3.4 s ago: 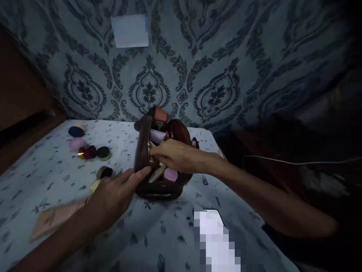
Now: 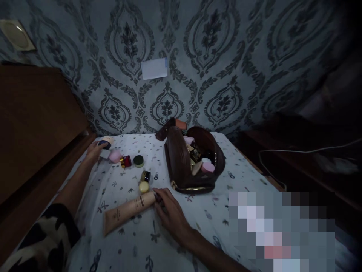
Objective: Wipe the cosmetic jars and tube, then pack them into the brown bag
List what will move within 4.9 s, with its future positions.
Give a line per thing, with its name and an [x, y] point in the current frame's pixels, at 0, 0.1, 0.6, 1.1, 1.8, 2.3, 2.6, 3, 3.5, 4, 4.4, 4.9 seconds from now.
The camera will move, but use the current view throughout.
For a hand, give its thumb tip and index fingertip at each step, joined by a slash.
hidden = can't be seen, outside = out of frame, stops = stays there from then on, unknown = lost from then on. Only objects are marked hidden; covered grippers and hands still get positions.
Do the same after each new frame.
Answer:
cream jar with blue lid: [105, 143] [106, 145] [161, 219] [199, 225] [176, 218] [173, 214] [176, 217] [176, 223] [171, 217] [170, 214] [171, 217] [166, 223]
white wipe: [104, 154] [103, 157] [137, 220] [180, 213] [167, 236] [171, 244] [171, 247] [158, 231] [158, 237] [169, 242] [163, 236] [147, 222]
left hand: [107, 143]/[104, 141] [106, 145]/[104, 142] [156, 226]/[156, 195] [179, 231]/[196, 213] [190, 246]/[168, 190] [186, 229]/[169, 195] [180, 225]/[173, 204] [160, 199]/[163, 210] [157, 201]/[166, 200] [176, 221]/[167, 201] [167, 207]/[166, 210] [148, 191]/[156, 204]
right hand: [157, 203]/[150, 191] [157, 200]/[153, 190] [173, 207]/[158, 201] [201, 216]/[186, 207] [193, 211]/[176, 204] [185, 208]/[177, 200] [177, 220]/[172, 206] [175, 226]/[171, 206] [178, 221]/[174, 203] [177, 219]/[173, 212] [172, 227]/[168, 208] [173, 230]/[168, 209]

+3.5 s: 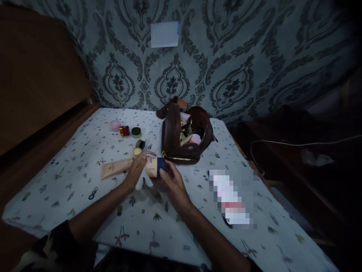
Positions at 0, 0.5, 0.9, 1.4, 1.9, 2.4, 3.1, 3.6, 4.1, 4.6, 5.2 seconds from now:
white wipe: [143, 178] [150, 183] [147, 178] [136, 169] [149, 183] stops
left hand: [146, 153]/[154, 158] [159, 170]/[155, 159] [153, 159]/[152, 163] [140, 147]/[145, 160] [161, 177]/[154, 152] [163, 175]/[153, 162] [160, 170]/[156, 161] [158, 167]/[156, 160] [157, 167]/[156, 158] [157, 167]/[157, 158] [153, 157]/[159, 158]
right hand: [160, 168]/[160, 160] [160, 168]/[158, 166] [155, 172]/[155, 163] [155, 174]/[155, 164] [163, 166]/[157, 162] [166, 164]/[161, 158] [157, 171]/[166, 155] [164, 166]/[168, 155] [157, 172]/[165, 155] [155, 174]/[165, 157] [160, 175]/[162, 156]

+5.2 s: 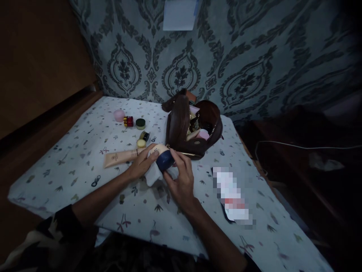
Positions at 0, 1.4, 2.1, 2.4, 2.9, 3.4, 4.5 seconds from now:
cream jar with blue lid: [163, 158] [161, 163] [156, 160] [157, 162] [156, 163] [155, 163] [160, 164]
white wipe: [152, 174] [148, 180] [147, 177] [147, 178] [146, 166] [136, 166] [146, 173]
left hand: [160, 149]/[164, 151] [166, 165]/[165, 148] [159, 153]/[160, 148] [160, 155]/[161, 152] [156, 143]/[153, 148] [149, 137]/[158, 146] [157, 144]/[155, 153]
right hand: [165, 167]/[169, 149] [164, 163]/[162, 163] [158, 168]/[160, 160] [167, 158]/[157, 162] [155, 170]/[157, 158] [163, 168]/[159, 159] [152, 175]/[160, 153]

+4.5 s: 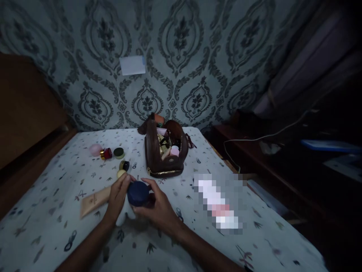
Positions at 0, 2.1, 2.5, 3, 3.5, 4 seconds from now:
cream jar with blue lid: [140, 194] hidden [163, 126] stops
white wipe: [126, 210] [143, 135] [143, 136] [138, 140] [132, 145] [102, 160]
left hand: [131, 175]/[133, 183] [154, 127]/[166, 129] [153, 127]/[165, 128] [152, 127]/[164, 128] [143, 127]/[144, 126] [106, 157]/[105, 155]

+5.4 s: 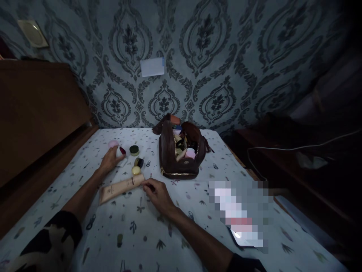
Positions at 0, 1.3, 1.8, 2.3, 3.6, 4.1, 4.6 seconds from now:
white wipe: [119, 154] [126, 174] [155, 196] [155, 201] [144, 186] [114, 158] [113, 156]
red jar with gold lid: [122, 151] [130, 160] [156, 180] [157, 186] [159, 190] [156, 192] [154, 193]
left hand: [124, 154]/[120, 147] [133, 160]/[130, 158] [151, 177]/[150, 175] [153, 185]/[158, 180] [142, 170]/[141, 171] [119, 144]/[110, 141] [117, 142]/[113, 140]
right hand: [145, 187]/[139, 186] [146, 177]/[141, 177] [164, 177]/[152, 181] [162, 182]/[152, 186] [155, 195]/[155, 182] [150, 200]/[152, 182] [147, 202]/[151, 180]

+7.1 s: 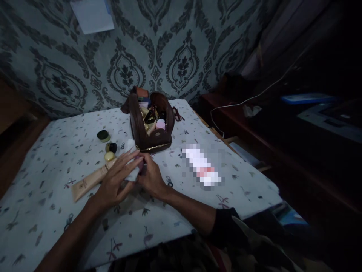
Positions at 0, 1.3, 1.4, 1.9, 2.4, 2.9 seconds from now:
white wipe: [132, 162] [119, 167] [118, 167] [113, 163] [112, 164] [109, 161]
round pink jar: [139, 163] [136, 157] [135, 157] [127, 165] [122, 169] [117, 174]
left hand: [133, 176]/[142, 158] [125, 164]/[123, 147] [125, 163]/[123, 147] [117, 156]/[122, 147] [121, 159]/[127, 151] [119, 156]/[120, 154]
right hand: [130, 172]/[134, 156] [126, 171]/[135, 146] [126, 172]/[135, 146] [123, 180]/[127, 152] [125, 177]/[125, 153] [125, 179]/[118, 159]

